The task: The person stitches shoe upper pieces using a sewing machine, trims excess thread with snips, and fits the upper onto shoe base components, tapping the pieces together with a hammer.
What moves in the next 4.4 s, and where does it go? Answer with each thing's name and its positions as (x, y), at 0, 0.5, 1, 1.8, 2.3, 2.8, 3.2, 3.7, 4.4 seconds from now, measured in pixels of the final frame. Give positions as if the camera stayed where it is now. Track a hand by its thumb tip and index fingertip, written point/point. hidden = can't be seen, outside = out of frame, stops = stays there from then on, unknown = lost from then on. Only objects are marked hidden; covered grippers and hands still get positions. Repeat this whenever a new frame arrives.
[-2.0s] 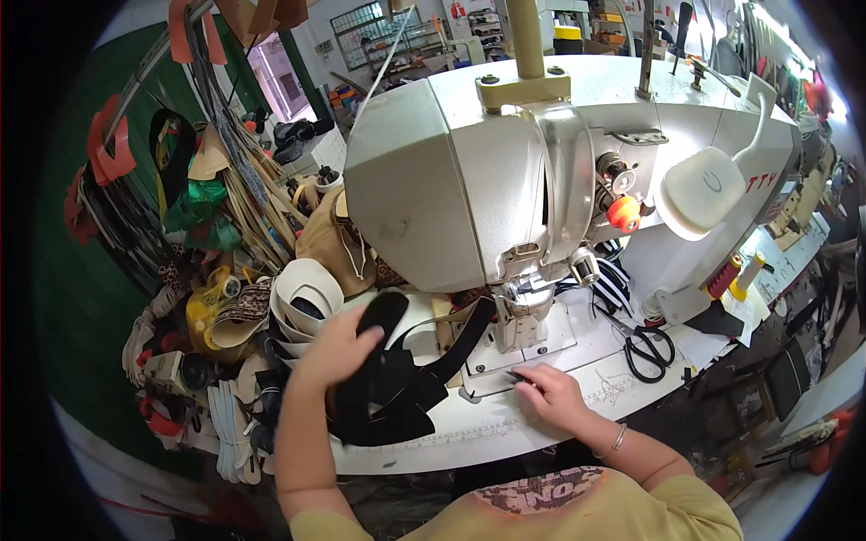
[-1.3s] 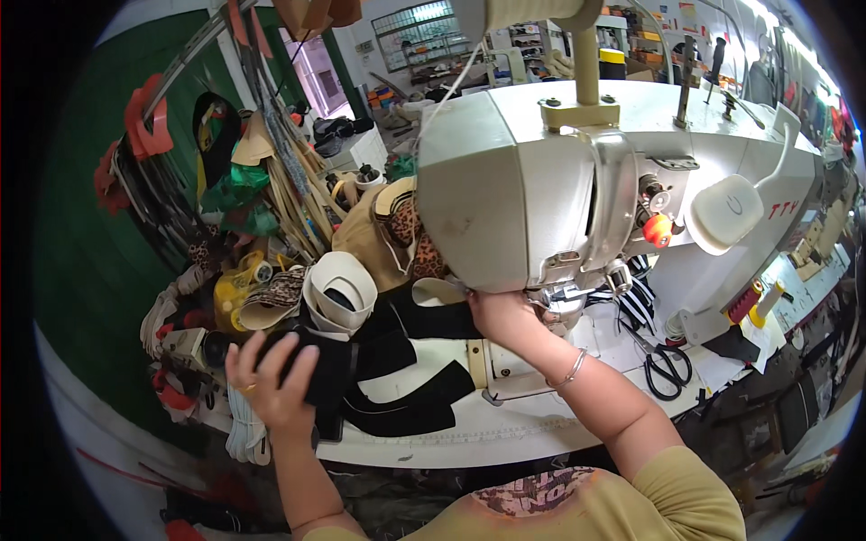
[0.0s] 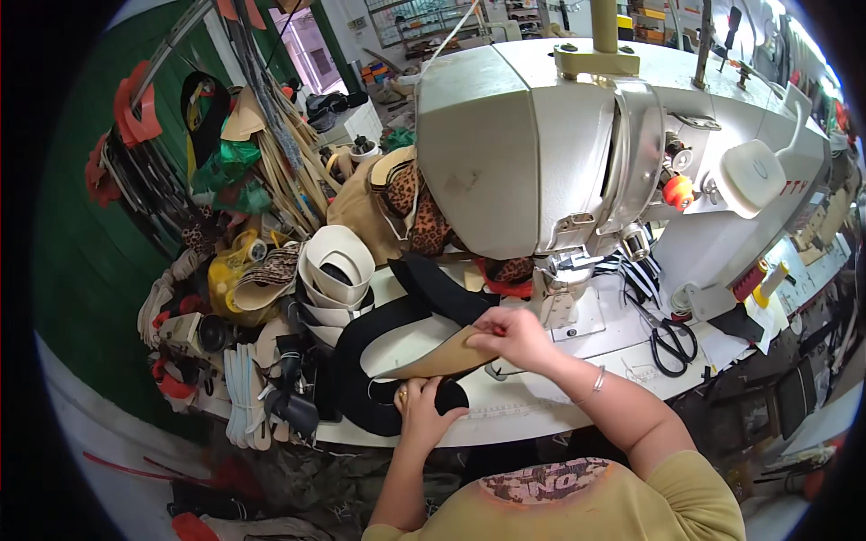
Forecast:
red thread snips: hidden (537, 345) (542, 361) (585, 289) (585, 288) (704, 296) (701, 307) (573, 308) (578, 290)
black shoe upper with tan lining: (436, 372) (491, 388) (500, 396) (534, 311) (527, 302) (528, 299) (528, 300) (529, 303) (521, 292)
left hand: (461, 409)/(443, 381) (498, 368)/(490, 365) (514, 376)/(502, 375) (533, 289)/(532, 285) (527, 277)/(532, 263) (535, 272)/(538, 258) (534, 277)/(536, 253) (533, 285)/(530, 267) (530, 270)/(527, 247)
right hand: (472, 343)/(479, 333) (516, 364)/(509, 362) (526, 377)/(518, 372) (556, 303)/(564, 301) (552, 291)/(563, 292) (695, 294)/(700, 280) (702, 317)/(706, 297) (555, 316)/(552, 322) (546, 296)/(543, 305)

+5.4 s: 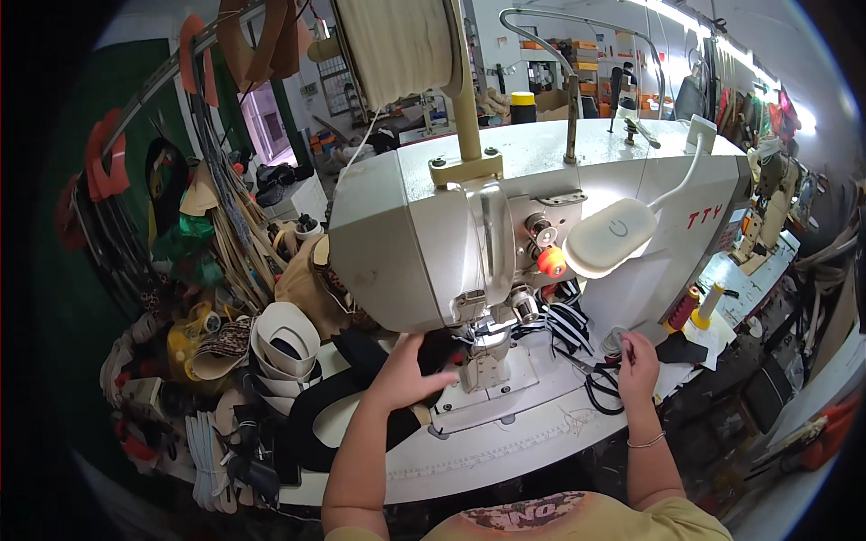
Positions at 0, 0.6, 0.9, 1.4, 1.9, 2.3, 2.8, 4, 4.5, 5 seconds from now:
red thread snips: (628, 350) (534, 398) (490, 393) (445, 399) (493, 431) (502, 429) hidden (465, 406) (482, 418) (493, 402)
black shoe upper with tan lining: (436, 354) (398, 371) (411, 430) (429, 460) (301, 338) (332, 343) stops
black shoe upper with tan lining: (304, 413) (304, 413) (304, 413) (304, 413) (304, 413) (304, 413) (323, 465) (425, 443) (442, 448) (451, 429)
left hand: (447, 369)/(435, 322) (388, 287)/(390, 280) (420, 399)/(429, 389) (437, 433)/(445, 419) (367, 350)/(368, 347) (386, 380)/(384, 362) (437, 492)/(410, 460) (426, 429)/(418, 425) (446, 435)/(440, 432) (457, 416)/(449, 410)
right hand: (627, 352)/(627, 337) (526, 407)/(525, 387) (484, 398)/(482, 383) (452, 402)/(453, 392) (493, 439)/(495, 425) (494, 438)/(494, 423) (390, 433)/(375, 406) (445, 419)/(439, 419) (464, 432)/(455, 427) (470, 412)/(468, 413)

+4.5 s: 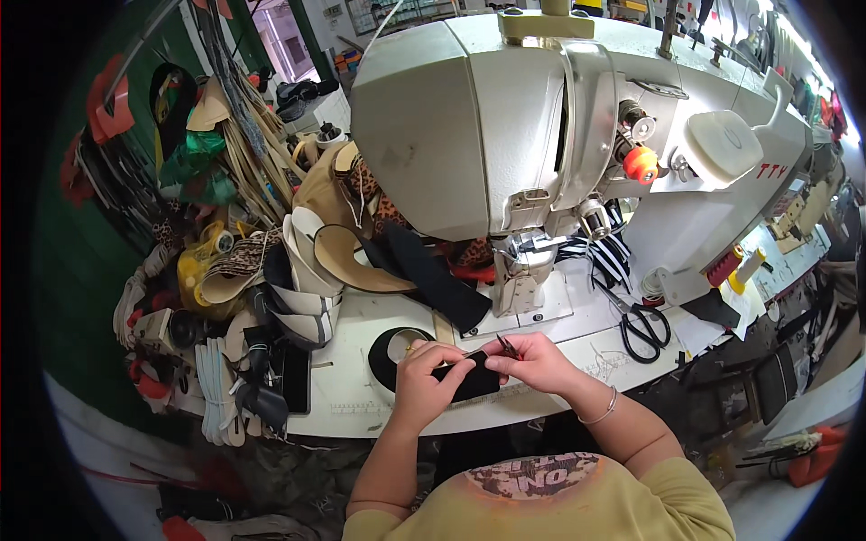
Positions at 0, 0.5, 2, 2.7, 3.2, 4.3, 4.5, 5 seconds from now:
red thread snips: (507, 348) (522, 330) (666, 293) (536, 288) (543, 275) (658, 315) (631, 316) (542, 318)
black shoe upper with tan lining: (463, 379) (476, 359) (483, 287) (490, 283) (489, 279) (469, 277) (477, 279) (422, 307)
left hand: (468, 363)/(461, 360) (482, 342)/(474, 336) (491, 257)/(493, 234) (489, 265)/(486, 251) (476, 248)/(479, 241) (473, 294)/(467, 244) (468, 287)/(473, 247) (423, 273)/(438, 254)
right hand: (487, 362)/(478, 355) (495, 339)/(494, 340) (660, 286)/(668, 279) (509, 293)/(509, 303) (507, 275)/(503, 286) (657, 299)/(656, 292) (619, 310)/(615, 301) (538, 326)/(535, 305)

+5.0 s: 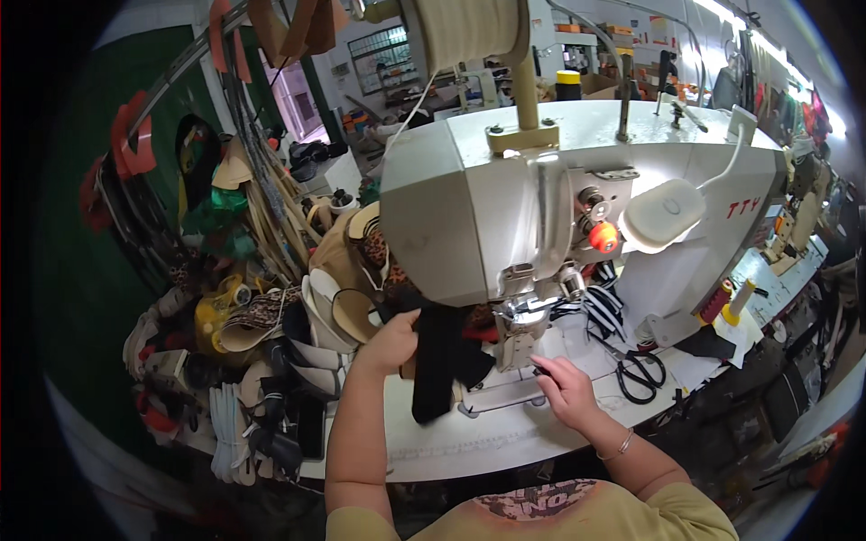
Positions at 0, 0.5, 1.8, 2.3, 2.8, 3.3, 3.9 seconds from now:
red thread snips: (543, 371) (453, 360) hidden (518, 417) stops
black shoe upper with tan lining: (470, 362) (470, 362) (470, 362) (438, 353) (477, 402) (468, 396) (441, 355)
black shoe upper with tan lining: (356, 314) (356, 314) (356, 314) (375, 349) (396, 387) (433, 405) (422, 383)
black shoe upper with tan lining: (433, 365) (450, 431) (414, 403) (397, 428) (422, 458) (415, 420) (407, 397)
left hand: (433, 335)/(447, 318) (462, 397)/(473, 385) (397, 360)/(402, 349) (405, 384)/(416, 360) (423, 429)/(449, 403) (431, 385)/(448, 361) (402, 360)/(410, 334)
right hand: (540, 378)/(536, 360) (460, 369)/(460, 353) (498, 392)/(499, 375) (462, 391)/(467, 338) (483, 413)/(468, 380) (478, 327)/(445, 353) (459, 362)/(443, 362)

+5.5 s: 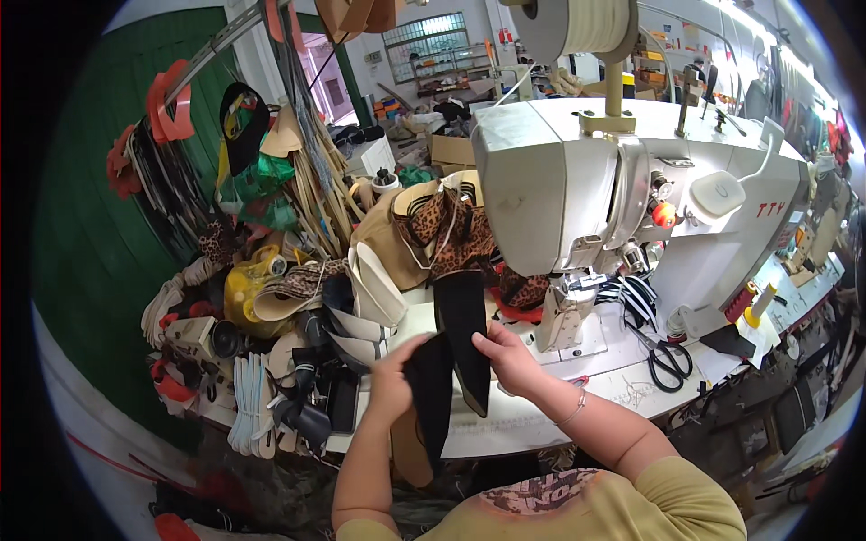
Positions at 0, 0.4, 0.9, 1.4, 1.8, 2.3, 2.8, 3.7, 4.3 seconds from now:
wooden-handled hammer: hidden hidden hidden hidden hidden hidden (471, 332) (517, 378) (518, 376)
black shoe upper with tan lining: (465, 335) (454, 383) hidden hidden hidden hidden hidden hidden hidden
black shoe upper with tan lining: (422, 406) (416, 381) (462, 435) (507, 472) (457, 451) (353, 410) (352, 401) (428, 430) (359, 433)
left hand: (431, 365)/(429, 335) (413, 356)/(404, 329) (455, 405)/(476, 387) (478, 475)/(475, 470) (485, 465)/(472, 446) (402, 403)/(383, 406) (407, 403)/(398, 398) (473, 458)/(462, 437) (397, 435)/(380, 429)
right hand: (475, 331)/(467, 329) (466, 356)/(455, 341) (482, 376)/(467, 385) (524, 440)/(518, 434) (478, 447)/(471, 406) (474, 293)/(473, 287) (471, 352)/(463, 351) (476, 441)/(476, 439) (501, 383)/(510, 366)

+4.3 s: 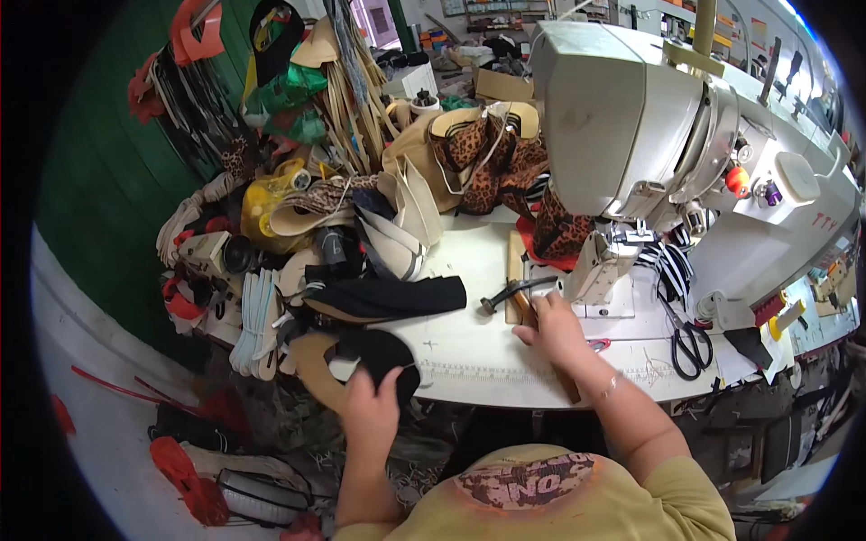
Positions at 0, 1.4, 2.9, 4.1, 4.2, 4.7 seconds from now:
wooden-handled hammer: (536, 325) (482, 348) (574, 349) stops
black shoe upper with tan lining: (359, 365) (414, 365) (471, 277) stops
left hand: (398, 372)/(381, 364) (453, 362)/(436, 328) (367, 315)/(344, 317) (261, 313)/(274, 317) (269, 317)/(279, 319) (433, 342)/(430, 314)
right hand: (516, 329)/(528, 312) (484, 363)/(484, 348) (555, 349)/(541, 323) (402, 315)/(421, 291) (394, 315)/(405, 289) (443, 351)/(440, 330)

